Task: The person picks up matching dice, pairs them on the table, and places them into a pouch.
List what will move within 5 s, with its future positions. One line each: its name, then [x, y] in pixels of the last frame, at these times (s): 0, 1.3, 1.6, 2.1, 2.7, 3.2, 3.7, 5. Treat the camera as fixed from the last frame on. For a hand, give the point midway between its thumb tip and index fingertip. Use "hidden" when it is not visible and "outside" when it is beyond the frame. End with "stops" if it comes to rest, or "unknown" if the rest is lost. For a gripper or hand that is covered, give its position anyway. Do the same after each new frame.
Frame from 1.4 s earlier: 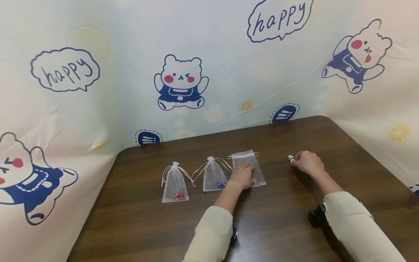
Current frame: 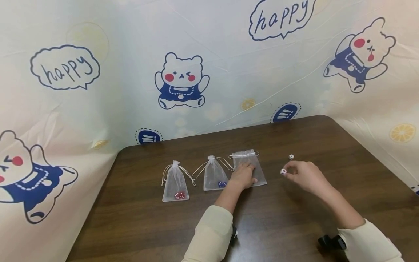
white die: [283, 172] [271, 198] stops
white die: [291, 157] [291, 157] [291, 157] [291, 157] [291, 157] [291, 157] [293, 158] [279, 193]
right hand: [278, 173] [266, 201] [267, 194] [284, 159] [287, 157] [286, 157] [288, 158] [274, 196]

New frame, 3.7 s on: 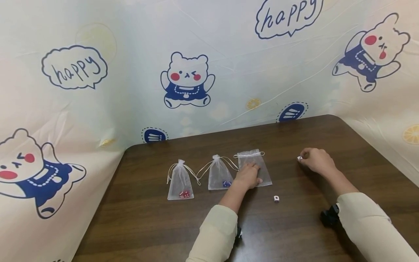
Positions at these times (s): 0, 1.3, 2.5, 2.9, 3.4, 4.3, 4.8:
white die: [300, 159] [285, 194] [284, 200] stops
sheer white drawstring pouch: [254, 167] [254, 167] [255, 169] [261, 163] [270, 174] [269, 167] [267, 183]
right hand: [294, 159] [280, 196] [281, 193] [277, 180] [272, 175] [281, 169] [268, 182]

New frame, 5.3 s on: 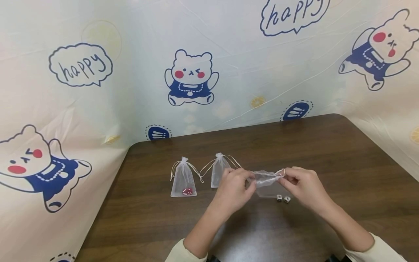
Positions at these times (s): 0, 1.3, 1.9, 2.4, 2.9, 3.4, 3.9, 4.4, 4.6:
white die: [287, 199] [286, 199] [288, 173] [290, 162] [279, 162] [263, 170] hidden hidden hidden
sheer white drawstring pouch: [268, 183] [253, 174] [255, 175] [257, 177] [259, 179] [258, 181] [253, 174] stops
left hand: [248, 180] [240, 170] [241, 171] [243, 173] [246, 176] [245, 176] [241, 173] stops
right hand: [273, 181] [282, 200] [284, 175] [286, 165] [274, 165] [259, 172] [269, 165] [273, 172] [272, 177]

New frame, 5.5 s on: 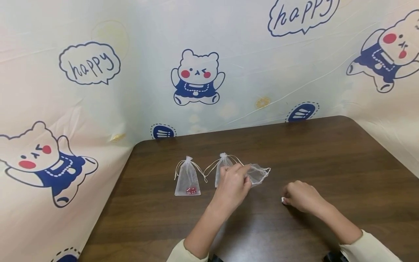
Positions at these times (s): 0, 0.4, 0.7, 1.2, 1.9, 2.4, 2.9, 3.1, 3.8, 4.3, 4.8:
white die: [283, 200] [283, 200] [282, 187] [283, 172] [284, 160] [271, 169] [266, 180] hidden hidden hidden hidden
sheer white drawstring pouch: [256, 175] [256, 176] [257, 176] [259, 176] [260, 177] [262, 179] [265, 180] [265, 182] [267, 180] [268, 179] [272, 179]
left hand: [243, 173] [243, 174] [244, 173] [245, 174] [246, 175] [249, 176] [252, 178] [253, 179] [254, 177] [254, 174] [250, 182]
right hand: [277, 203] [277, 202] [276, 189] [278, 174] [281, 163] [268, 170] [264, 173] [266, 172] [273, 177] [281, 167] [294, 158]

